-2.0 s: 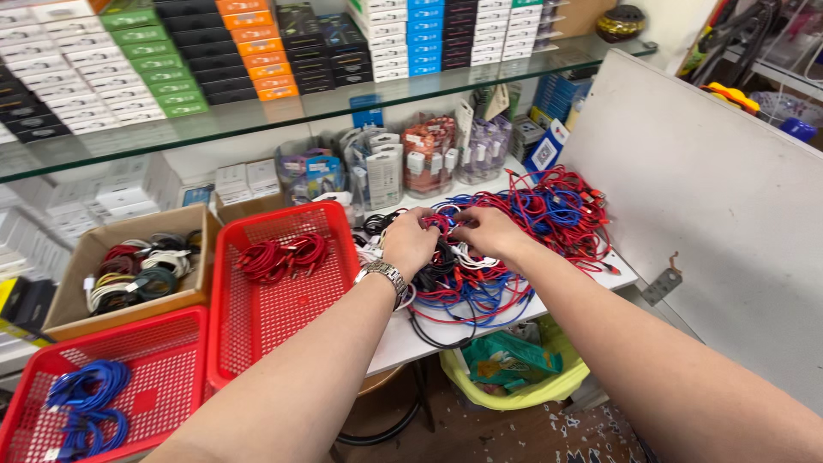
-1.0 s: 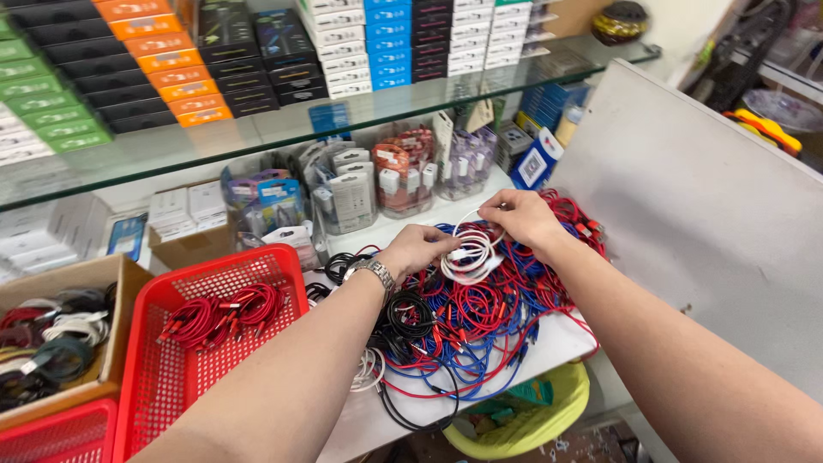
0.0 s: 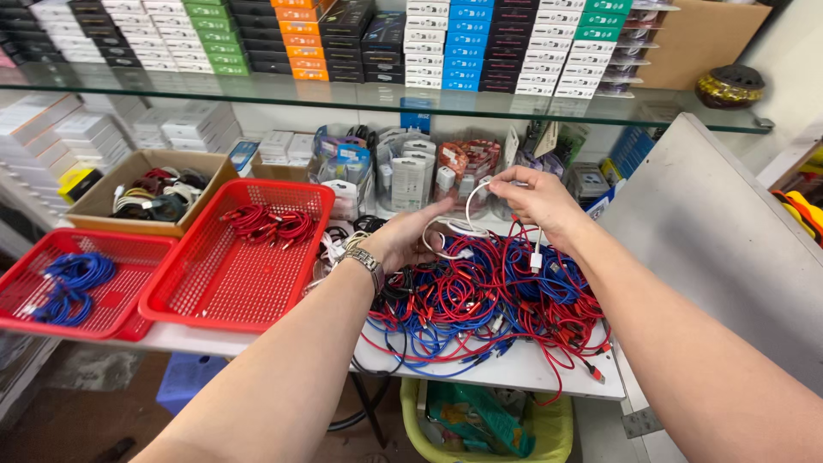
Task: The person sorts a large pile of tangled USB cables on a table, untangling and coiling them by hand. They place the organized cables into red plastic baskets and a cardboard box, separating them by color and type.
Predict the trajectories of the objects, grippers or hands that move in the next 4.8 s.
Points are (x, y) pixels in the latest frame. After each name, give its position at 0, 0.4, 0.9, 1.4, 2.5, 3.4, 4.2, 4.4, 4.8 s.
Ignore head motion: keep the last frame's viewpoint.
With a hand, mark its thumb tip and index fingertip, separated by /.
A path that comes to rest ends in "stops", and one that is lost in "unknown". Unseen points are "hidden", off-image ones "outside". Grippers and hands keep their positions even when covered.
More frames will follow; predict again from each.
white USB cable: (473, 224) (439, 213) (468, 251) (451, 235) (425, 207) (462, 239) (481, 249) (462, 258) (433, 262)
left hand: (446, 208)/(450, 229) (430, 218)/(432, 220) (388, 200)/(408, 204) (412, 274)/(411, 282) (391, 183)/(399, 197) (403, 201)/(391, 225) (438, 279)/(422, 350) (418, 205)/(440, 235) (416, 221)/(422, 227)
right hand: (493, 187)/(491, 190) (463, 221)/(462, 242) (486, 243)/(482, 231) (464, 212)/(456, 213) (471, 217)/(461, 226) (510, 202)/(500, 205) (487, 198)/(478, 205) (467, 217)/(460, 221) (448, 224)/(465, 227)

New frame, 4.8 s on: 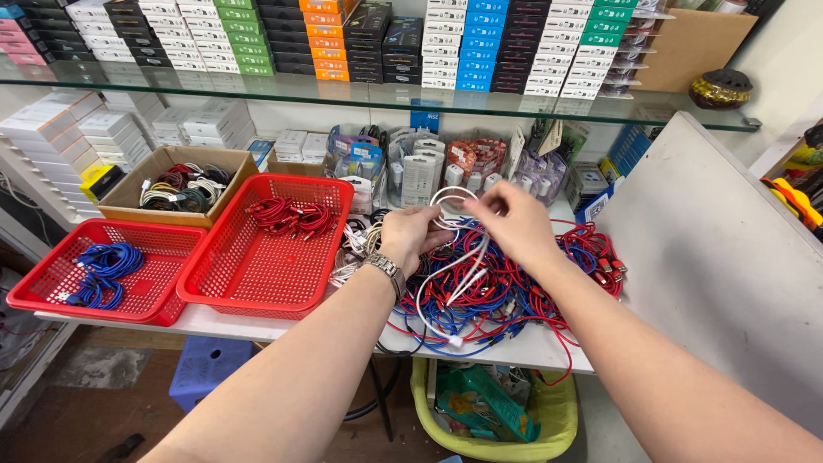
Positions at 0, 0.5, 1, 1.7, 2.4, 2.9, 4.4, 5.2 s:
white USB cable: (455, 244) (421, 235) (401, 242) (421, 238) (498, 266) (467, 258) (495, 237) (509, 295)
left hand: (437, 208)/(442, 214) (373, 200)/(380, 210) (368, 201)/(381, 201) (353, 180)/(363, 182) (378, 189)/(389, 186) (422, 192)/(428, 193) (447, 212)/(463, 230) (416, 186)/(434, 188)
right hand: (470, 208)/(485, 211) (491, 205)/(494, 207) (491, 268)/(479, 258) (451, 213)/(444, 230) (543, 258)/(569, 292) (527, 222)/(513, 232) (535, 175)/(525, 182) (482, 252)/(474, 261)

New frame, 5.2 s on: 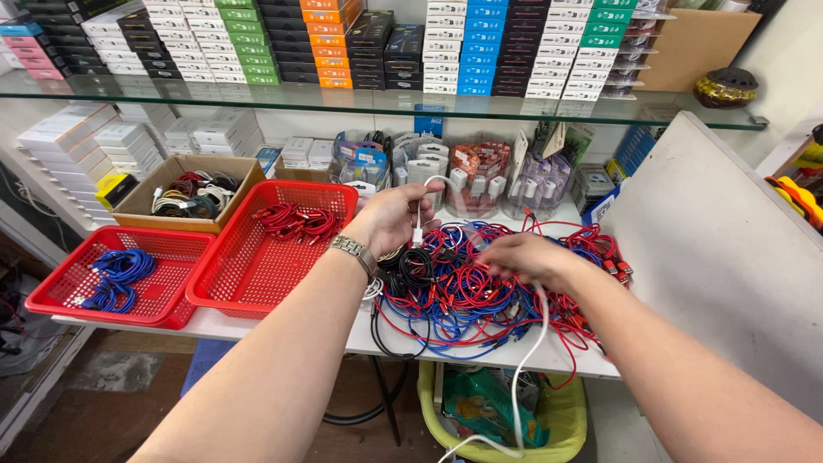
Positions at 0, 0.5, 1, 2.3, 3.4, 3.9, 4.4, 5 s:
white USB cable: (514, 296) (514, 225) (506, 252) (520, 267) (502, 252) (474, 212) (460, 235) (481, 221)
left hand: (421, 188)/(438, 190) (467, 186)/(488, 191) (453, 200)/(461, 203) (474, 212)/(481, 236) (475, 233)/(474, 257) (446, 179)/(460, 182) (447, 178)/(465, 186) (475, 214)/(484, 238)
right hand: (487, 253)/(479, 262) (537, 217)/(540, 219) (482, 210)/(475, 223) (501, 203)/(499, 211) (485, 238)/(483, 242) (502, 207)/(493, 218) (446, 245)/(450, 259) (502, 205)/(504, 212)

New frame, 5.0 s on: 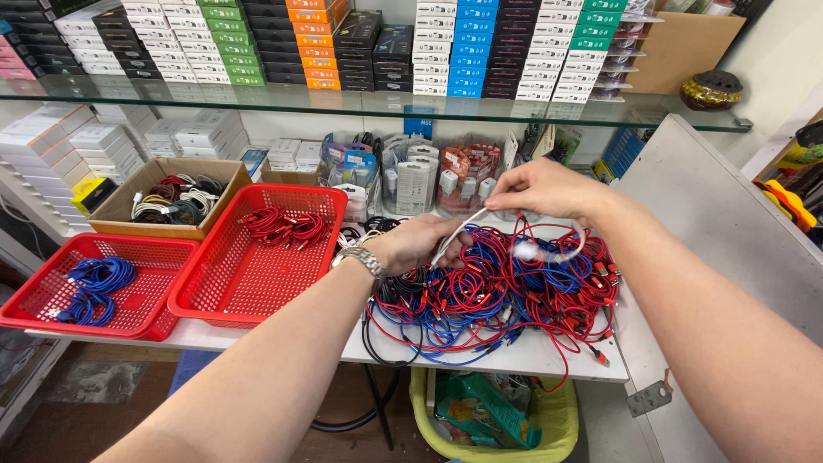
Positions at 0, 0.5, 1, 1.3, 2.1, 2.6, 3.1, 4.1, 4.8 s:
white USB cable: (469, 225) (452, 209) (446, 222) (452, 216) (461, 238) (461, 228) (458, 234) (457, 224) (441, 196)
left hand: (464, 219)/(473, 243) (435, 178)/(445, 190) (425, 181)/(434, 184) (441, 193)/(446, 196) (462, 205)/(472, 227) (454, 191)/(465, 211) (459, 203)/(470, 220) (451, 203)/(455, 219) (424, 198)/(438, 201)
right hand: (490, 210)/(492, 216) (502, 233)/(499, 233) (444, 239)/(435, 235) (450, 218)/(444, 223) (480, 219)/(466, 218) (478, 211)/(463, 210) (481, 216)/(462, 220) (475, 222)/(479, 213) (459, 210)/(453, 209)

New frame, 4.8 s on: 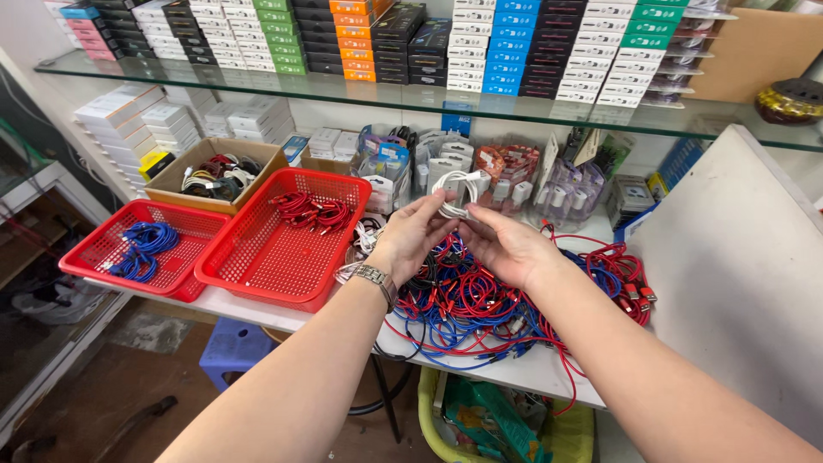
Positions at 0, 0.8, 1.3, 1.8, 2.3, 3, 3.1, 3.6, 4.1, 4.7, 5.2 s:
white USB cable: (457, 193) (370, 219) (264, 205) (214, 186) (215, 164) (256, 155) (255, 160) stops
left hand: (438, 194)/(453, 198) (353, 215)/(359, 214) (249, 210)/(254, 211) (212, 186)/(211, 183) (188, 164)/(195, 159) (244, 169)/(251, 163) (244, 173)/(253, 168) (247, 169)/(256, 168) (261, 153)/(267, 152) (316, 159)/(324, 161) (411, 211)/(418, 207)
right hand: (473, 209)/(470, 208) (389, 219)/(389, 218) (289, 214)/(292, 209) (228, 175)/(222, 164) (231, 163)/(234, 158) (263, 156)/(272, 153) (263, 160)/(271, 156) (274, 160)/(274, 157) (273, 147)/(277, 146) (316, 163)/(326, 158) (390, 236)/(415, 204)

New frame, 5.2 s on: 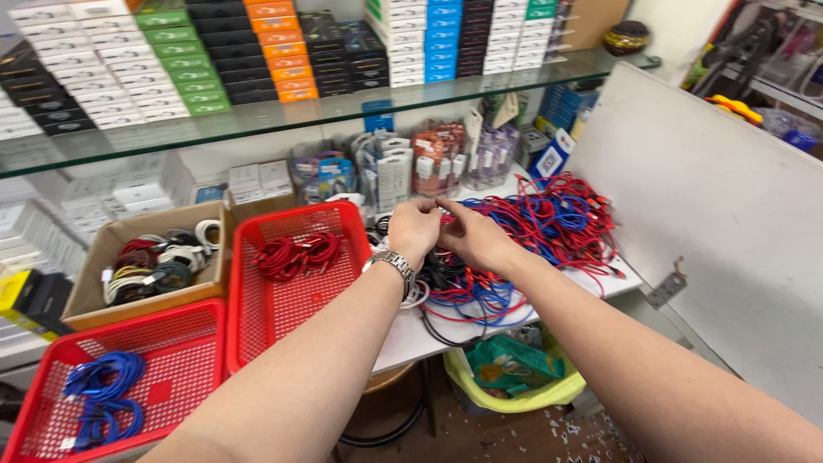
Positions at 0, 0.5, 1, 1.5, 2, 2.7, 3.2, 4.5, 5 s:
small bundled black cable: hidden hidden (472, 244) (442, 193) (358, 219) (218, 252) (220, 260) hidden hidden
left hand: (437, 209)/(435, 204) (478, 209)/(492, 197) (448, 192)/(460, 190) (423, 194)/(425, 199) (338, 215)/(340, 217) (209, 252)/(205, 248) (222, 268)/(217, 272) (408, 215)/(398, 212) (426, 240)/(431, 246)
right hand: (438, 238)/(439, 201) (517, 236)/(514, 211) (485, 240)/(486, 236) (465, 172)/(456, 181) (371, 198)/(372, 206) (224, 220)/(221, 218) (228, 221)/(227, 223) (458, 221)/(453, 217) (467, 244)/(458, 241)

